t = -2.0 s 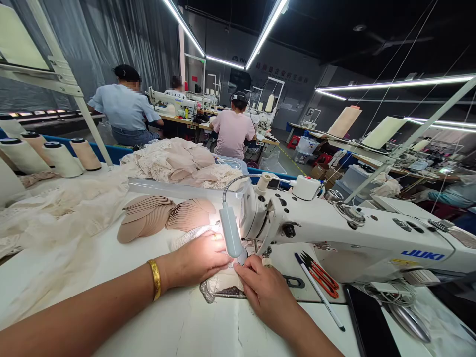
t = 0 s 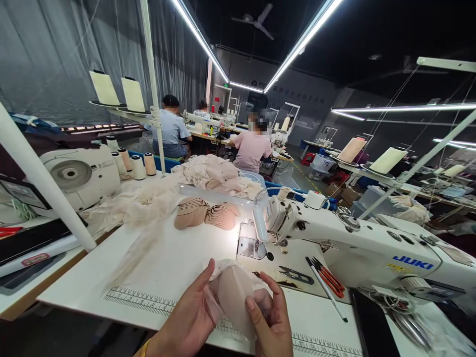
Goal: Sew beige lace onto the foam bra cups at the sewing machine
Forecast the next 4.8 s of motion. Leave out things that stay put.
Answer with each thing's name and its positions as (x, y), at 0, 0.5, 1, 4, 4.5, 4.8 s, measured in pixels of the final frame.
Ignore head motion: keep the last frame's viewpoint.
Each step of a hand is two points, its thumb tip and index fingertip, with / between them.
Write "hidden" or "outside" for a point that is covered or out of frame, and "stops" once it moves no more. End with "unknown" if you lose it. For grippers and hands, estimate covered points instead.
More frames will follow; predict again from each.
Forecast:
foam bra cup with beige lace: (238, 296) (236, 297) (242, 292) (254, 271) (253, 268) (253, 262)
left hand: (224, 264)/(231, 266) (235, 272)/(238, 269) (239, 258)/(242, 264) unknown
right hand: (252, 294)/(262, 274) (250, 295)/(260, 271) (253, 295)/(263, 272) (273, 259)/(260, 255) (272, 262)/(258, 262) (274, 262)/(262, 259)

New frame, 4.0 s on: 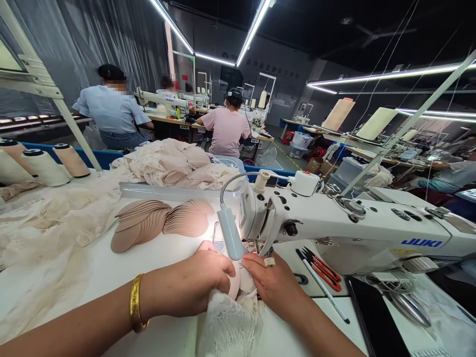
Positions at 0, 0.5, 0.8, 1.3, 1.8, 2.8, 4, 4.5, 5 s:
foam bra cup with beige lace: (234, 293) (230, 293) (230, 284) (231, 276) (226, 271) (235, 268) stops
right hand: (257, 269)/(241, 266) (256, 277)/(237, 282) (259, 274)/(243, 274) (261, 263)/(248, 258) (238, 285)/(234, 280) (252, 267)/(239, 263) (257, 261)/(252, 261) (256, 262)/(253, 266) (248, 276)/(242, 272)

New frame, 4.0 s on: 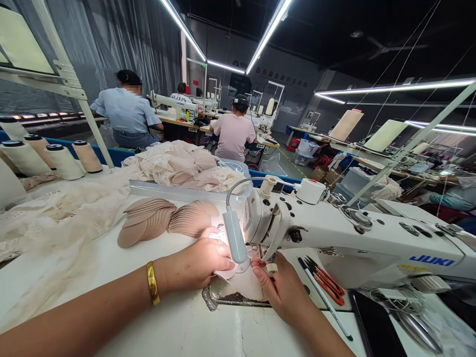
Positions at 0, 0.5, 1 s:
right hand: (259, 266)/(254, 265) (258, 267)/(255, 271) (249, 280)/(243, 276)

